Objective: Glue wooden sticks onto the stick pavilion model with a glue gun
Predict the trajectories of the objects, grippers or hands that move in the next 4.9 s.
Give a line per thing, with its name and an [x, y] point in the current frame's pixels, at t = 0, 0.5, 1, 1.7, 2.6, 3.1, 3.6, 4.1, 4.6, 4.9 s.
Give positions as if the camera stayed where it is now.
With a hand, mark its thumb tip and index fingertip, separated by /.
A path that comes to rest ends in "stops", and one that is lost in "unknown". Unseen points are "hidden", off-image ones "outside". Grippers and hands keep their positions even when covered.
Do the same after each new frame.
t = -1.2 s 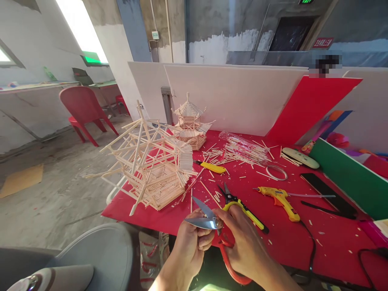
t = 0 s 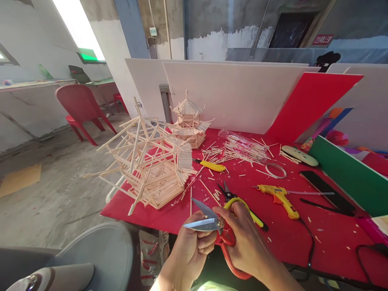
red and yellow scissors: [221, 226] [221, 226] [219, 226] [225, 225] [233, 232] [235, 231] [260, 227] [228, 206] [220, 202] [221, 199]
short wooden stick piece: hidden hidden hidden hidden hidden hidden [215, 210] [206, 202] [202, 204] [203, 204]
left hand: [211, 217]/[201, 228] [209, 207]/[209, 216] [208, 209]/[203, 220] [209, 214]/[207, 220] [227, 217]/[217, 231] [232, 224]/[227, 241] [217, 214]/[214, 207] [205, 206]/[200, 204] [202, 206]/[200, 205] [200, 202]/[200, 206]
right hand: [228, 235]/[214, 210] [229, 240]/[215, 208] [223, 244]/[213, 209] [231, 247]/[218, 212] [229, 264]/[223, 213] [235, 257]/[228, 213] [260, 240]/[238, 213] [214, 209]/[214, 196] [204, 208]/[206, 194] [207, 208]/[208, 192]

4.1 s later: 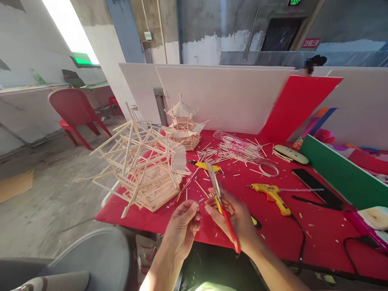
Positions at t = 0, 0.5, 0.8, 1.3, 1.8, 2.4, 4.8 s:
red and yellow scissors: [221, 206] [215, 201] [216, 199] [218, 210] [216, 211] [215, 214] [215, 229]
left hand: [198, 206]/[194, 205] [196, 206]/[194, 206] [194, 203]/[193, 207] [196, 204]/[194, 203] [198, 206]/[198, 205] [199, 204]/[196, 205] [203, 207]/[207, 210]
right hand: [207, 209]/[207, 196] [197, 209]/[199, 194] [200, 209]/[202, 193] [219, 220]/[210, 201] [220, 222]/[207, 202] [218, 223]/[206, 204] [204, 236]/[205, 236]

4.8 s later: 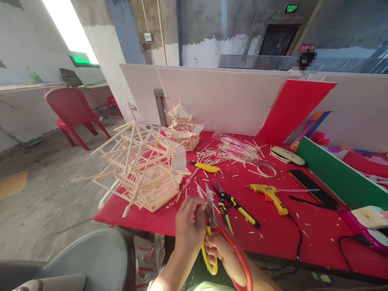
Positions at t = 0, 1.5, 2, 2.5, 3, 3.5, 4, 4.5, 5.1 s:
red and yellow scissors: [215, 229] [235, 190] [228, 162] stops
short wooden stick piece: hidden hidden hidden hidden [197, 202] [187, 193] [184, 191] [185, 189] [189, 193]
left hand: [203, 207]/[208, 210] [206, 195]/[201, 195] [217, 198]/[213, 195] [240, 208]/[234, 206] [200, 206]/[196, 204] [187, 194]/[184, 194] [181, 193]/[182, 190] [184, 188]/[182, 191] [189, 193]/[188, 195]
right hand: [205, 235]/[206, 235] [227, 189]/[229, 187] [229, 171]/[227, 168] [293, 216]/[290, 216] [214, 202]/[210, 206] [191, 197]/[188, 197] [189, 192]/[185, 192] [189, 192]/[184, 190] [272, 201]/[278, 202]

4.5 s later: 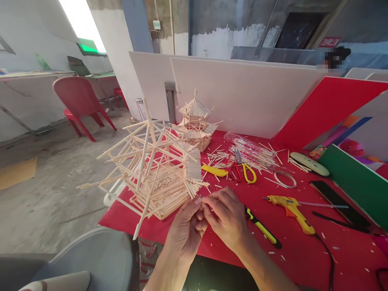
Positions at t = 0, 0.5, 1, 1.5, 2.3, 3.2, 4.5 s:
yellow hot glue gun: [290, 205] [289, 204] [271, 191] [244, 196] [247, 197] [250, 197] [297, 218]
short wooden stick piece: [202, 200] [206, 207] [204, 203] [201, 204] [206, 205] [210, 207] [202, 205]
left hand: [202, 201]/[198, 201] [208, 208]/[204, 207] [203, 204]/[200, 205] [202, 207]/[199, 205] [206, 209]/[203, 208] [209, 211]/[205, 208] [203, 207]/[200, 204]
right hand: [206, 204]/[200, 202] [292, 214]/[297, 215] [271, 209]/[272, 198] [233, 208]/[248, 206] [243, 208]/[252, 207] [245, 209]/[254, 201] [210, 213]/[204, 206]

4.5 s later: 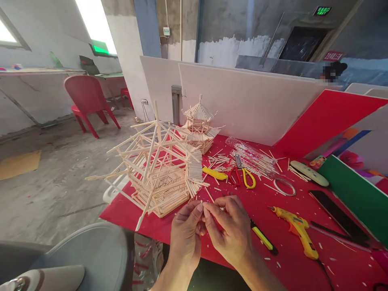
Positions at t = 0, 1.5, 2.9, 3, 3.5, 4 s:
short wooden stick piece: [202, 204] [198, 198] [201, 196] [201, 196] [198, 197] [197, 197]
left hand: [203, 206]/[200, 204] [201, 202]/[199, 196] [200, 195]/[200, 199] [200, 195]/[200, 199] [194, 199]/[196, 198] [194, 200]/[197, 198]
right hand: [210, 212]/[204, 205] [204, 204]/[197, 193] [207, 202]/[203, 196] [207, 202]/[203, 196] [204, 198]/[201, 195] [203, 197]/[200, 195]

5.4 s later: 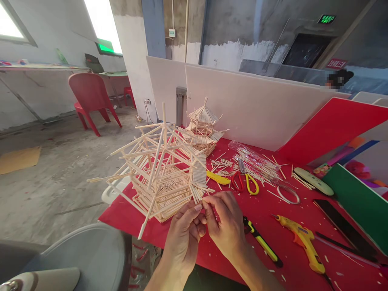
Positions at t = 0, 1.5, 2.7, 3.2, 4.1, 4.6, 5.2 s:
short wooden stick piece: [202, 203] [201, 203] [207, 212] [198, 211] [200, 215] [198, 213] [205, 213]
left hand: [202, 205]/[201, 207] [206, 202]/[205, 202] [209, 212]/[204, 217] [202, 210]/[203, 221] [205, 215]/[201, 218] [202, 212]/[198, 215] [208, 213]/[206, 216]
right hand: [208, 203]/[204, 204] [213, 213]/[203, 200] [228, 213]/[233, 229] [226, 220]/[224, 225] [228, 216]/[224, 217] [206, 199]/[203, 201] [210, 213]/[205, 214]

